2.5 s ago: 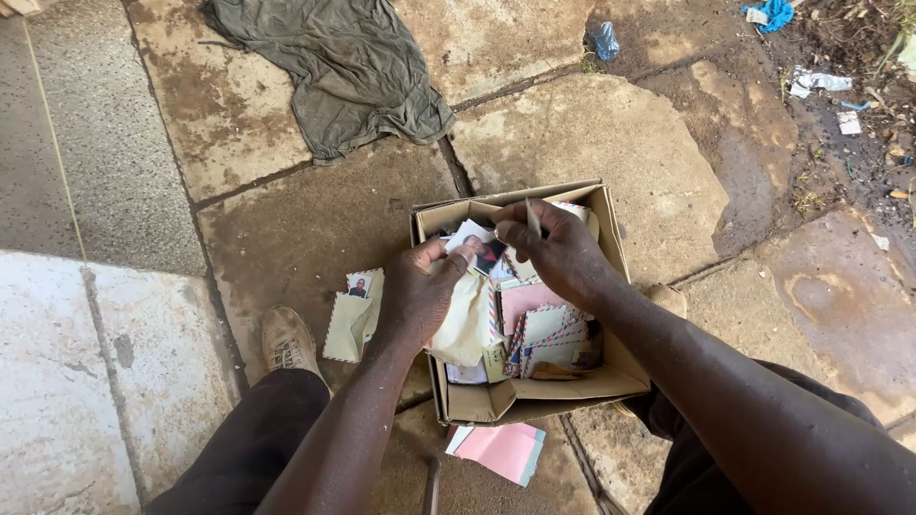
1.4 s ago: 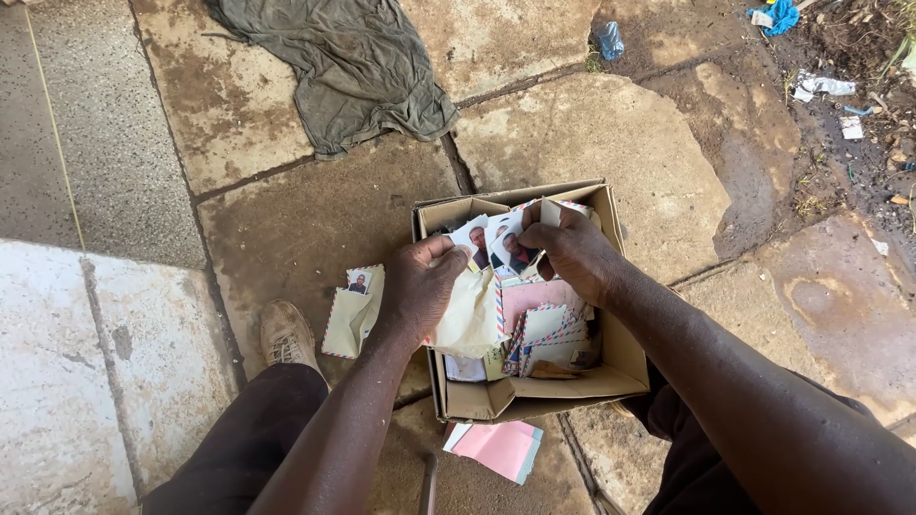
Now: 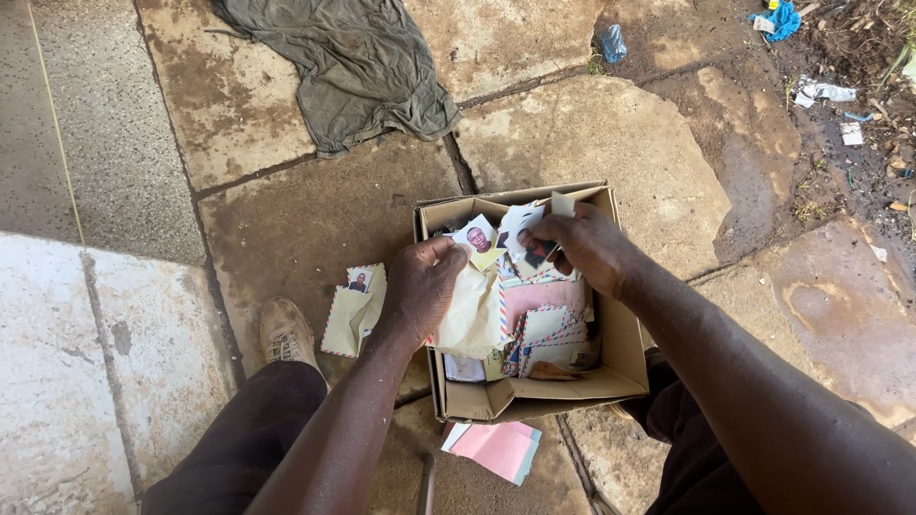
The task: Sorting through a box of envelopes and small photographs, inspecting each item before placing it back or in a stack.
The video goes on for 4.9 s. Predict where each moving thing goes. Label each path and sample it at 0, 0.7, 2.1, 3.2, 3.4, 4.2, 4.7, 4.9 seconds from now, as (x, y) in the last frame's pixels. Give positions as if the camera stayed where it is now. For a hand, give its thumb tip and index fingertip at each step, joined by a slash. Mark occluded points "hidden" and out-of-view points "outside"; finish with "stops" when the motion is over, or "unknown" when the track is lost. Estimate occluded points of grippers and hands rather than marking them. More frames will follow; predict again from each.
cream airmail envelope: (471, 310) (396, 327) (470, 283) (467, 276) (467, 278) (472, 285) (474, 295) (470, 293)
bunch of passport photos: (478, 239) (398, 276) (477, 213) (484, 204) (485, 208) (490, 218) stops
passport photo of man in dark red top: (532, 243) (540, 240) (540, 206) (535, 196) (528, 203) (534, 200) (503, 232) (503, 233)
left hand: (463, 253)/(468, 268) (382, 288)/(388, 299) (462, 234)/(456, 224) (460, 211)/(462, 210) (463, 216)/(464, 214) (476, 225)/(478, 225) (481, 232)/(482, 235) (479, 232)/(482, 233)
right hand: (536, 232)/(531, 238) (550, 230)/(550, 242) (556, 208)/(546, 200) (546, 207)/(548, 190) (544, 205)/(542, 197) (553, 195)/(544, 175) (509, 235)/(506, 218) (507, 238)/(506, 225)

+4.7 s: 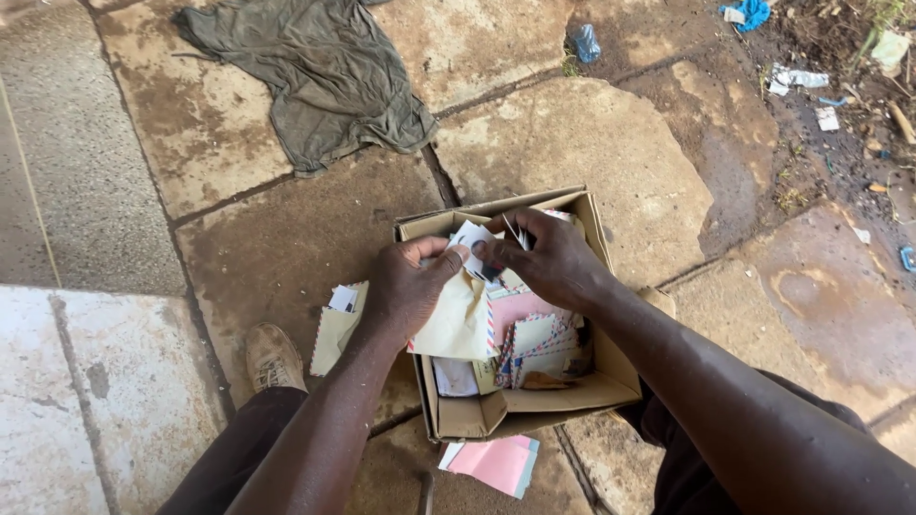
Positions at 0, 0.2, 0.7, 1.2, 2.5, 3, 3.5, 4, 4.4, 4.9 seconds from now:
cream airmail envelope: (457, 318) (452, 316) (433, 314) (438, 326) (407, 349) (417, 348) (432, 351) (430, 354) (435, 358) (437, 355)
bunch of passport photos: (467, 240) (464, 240) (457, 247) (457, 245) (435, 275) (445, 271) (448, 270) (464, 286) (469, 270) (468, 270)
passport photo of man in dark red top: (482, 252) (481, 253) (509, 230) (478, 264) (448, 282) (451, 279) hidden hidden hidden hidden
left hand: (459, 253)/(461, 255) (457, 253)/(461, 254) (434, 251)/(439, 252) (445, 261)/(449, 260) (416, 300)/(420, 292) (436, 297)/(444, 257) (440, 300)/(451, 274) (440, 302)/(450, 267) (473, 319)/(449, 235) (462, 292)/(451, 242)
right hand: (488, 254)/(485, 237) (486, 258)/(484, 245) (527, 231)/(520, 220) (492, 259)/(484, 248) (458, 280)/(448, 268) (450, 297)/(453, 276) (471, 235)/(455, 265) (477, 300)/(464, 272) (488, 251)/(478, 236) (492, 265)/(467, 245)

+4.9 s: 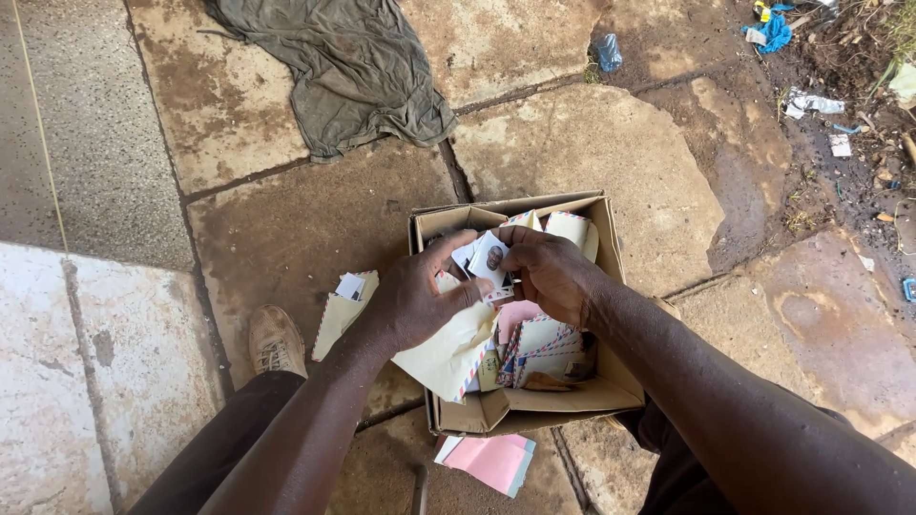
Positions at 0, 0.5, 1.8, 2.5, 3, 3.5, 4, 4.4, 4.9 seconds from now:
cream airmail envelope: (451, 349) (451, 336) (467, 266) (466, 258) (492, 274) (473, 268) (481, 268) (487, 276) (500, 270)
bunch of passport photos: (487, 266) (476, 261) (489, 259) (480, 247) (487, 231) (470, 244) (481, 242) (479, 252) (493, 245)
left hand: (480, 287)/(471, 237) (469, 294)/(456, 234) (424, 224)/(445, 241) (464, 235)/(451, 233) (455, 233)/(466, 286) (424, 228)/(447, 237) (427, 222)/(439, 222) (437, 228)/(453, 235) (448, 228)/(456, 228)
right hand: (511, 262)/(485, 241) (489, 259)/(477, 241) (498, 262)/(486, 234) (489, 243)/(487, 223) (495, 227)/(499, 211) (482, 244)/(480, 229) (495, 240)/(490, 224) (492, 247)/(483, 232) (501, 239)/(489, 222)

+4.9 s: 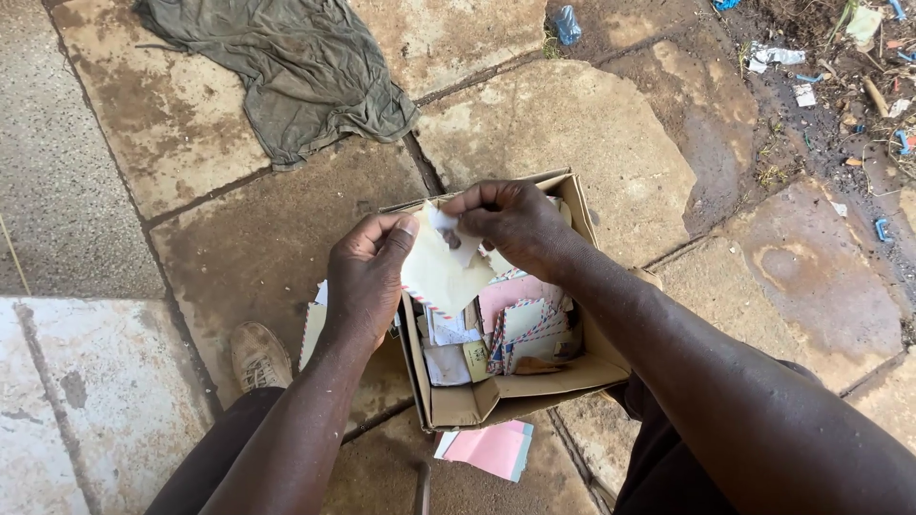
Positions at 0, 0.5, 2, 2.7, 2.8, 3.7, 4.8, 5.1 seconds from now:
cream airmail envelope: (445, 266) (446, 273) (505, 249) (455, 239) stops
stained airmail envelope with striped border: (528, 319) (528, 319) (528, 319) (525, 323) (522, 322) (474, 328) stops
left hand: (407, 224)/(416, 223) (420, 231)/(426, 224) (439, 264)/(425, 250) (433, 287)/(426, 269) (432, 287)/(426, 271) (434, 287)/(438, 268) (411, 283)/(427, 277) (410, 285)/(428, 282)
right hand: (463, 231)/(449, 215) (460, 240)/(455, 215) (551, 245)/(545, 238) (537, 365)/(552, 350) (542, 352)/(547, 347) (540, 274)/(539, 268) (478, 261)/(486, 237) (489, 257)/(495, 261)

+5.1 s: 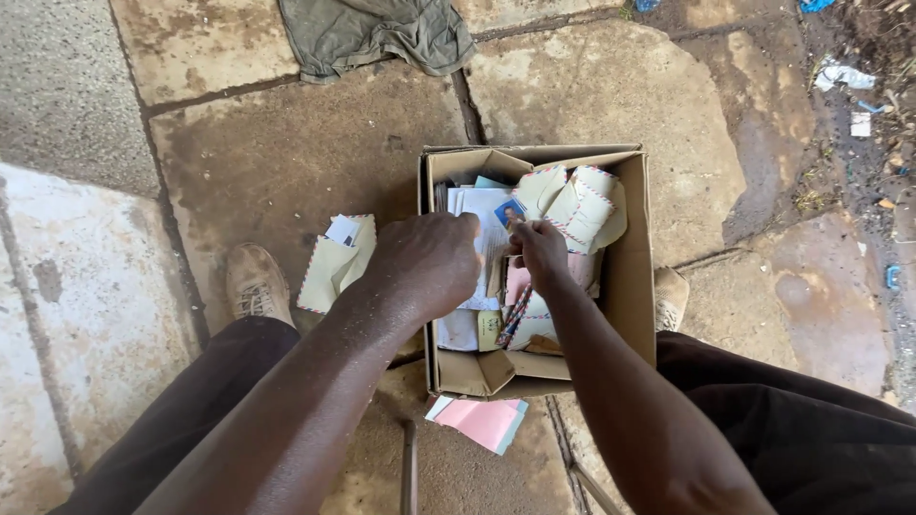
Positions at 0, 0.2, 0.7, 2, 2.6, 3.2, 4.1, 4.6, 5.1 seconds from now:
blue portrait photo in clear plastic sleeve: (511, 215) (508, 221) (503, 222) (501, 228) (503, 194) (486, 201) (506, 203) (521, 194) (526, 187)
left hand: (455, 245)/(468, 245) (449, 242)/(466, 240) (451, 241)/(463, 246) (465, 211)/(507, 202) (467, 176)/(462, 135) (472, 172)/(429, 139) (489, 205)/(482, 202) (506, 212)/(503, 199) (490, 177)/(483, 168)
right hand: (511, 229)/(515, 234) (511, 234)/(508, 237) (505, 236)/(508, 239) (521, 235)/(521, 223) (529, 201)/(529, 220) (504, 233)/(513, 233) (534, 207)/(527, 197) (539, 197)/(533, 200) (540, 191)/(548, 191)

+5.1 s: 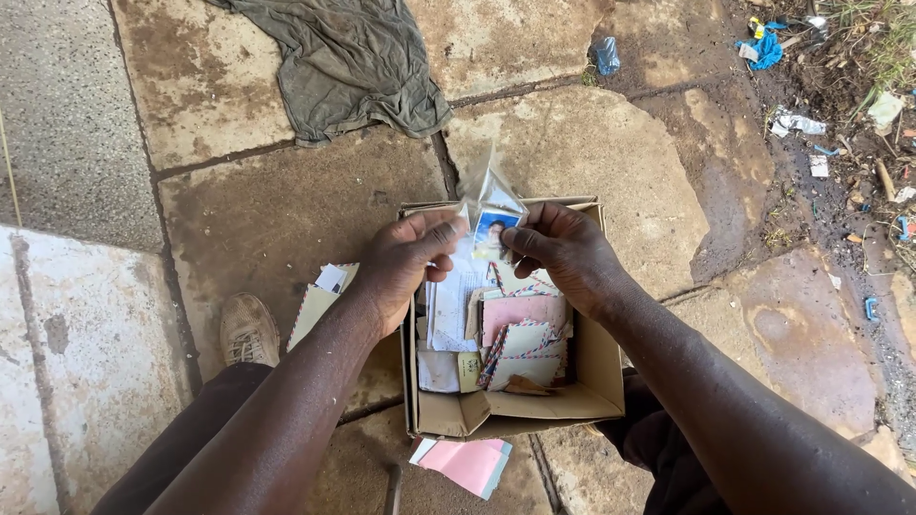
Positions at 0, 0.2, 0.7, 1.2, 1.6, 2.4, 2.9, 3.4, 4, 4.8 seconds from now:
blue portrait photo in clear plastic sleeve: (495, 233) (489, 236) (481, 238) (489, 243) (400, 237) (380, 272) (368, 292) (368, 292) hidden hidden
stained airmail envelope with striped border: (528, 339) (528, 339) (528, 339) (528, 339) (528, 339) (530, 349) (531, 279) (520, 256) (499, 282) (457, 232)
left hand: (460, 226)/(457, 217) (467, 246)/(455, 221) (454, 243)/(458, 234) (465, 235)/(460, 233) (399, 248)/(395, 255) (440, 318)/(447, 284) (472, 304)/(453, 272) (503, 297)/(483, 216) (457, 249)/(480, 242) (452, 211)/(413, 228)
right hand: (506, 236)/(515, 236) (497, 241)/(506, 233) (509, 233)/(504, 245) (512, 228)/(511, 239) (511, 253)/(511, 241) (550, 366)/(543, 358) (547, 285)/(550, 269) (520, 250)/(522, 252) (527, 240)/(527, 228) (487, 296)/(505, 283)

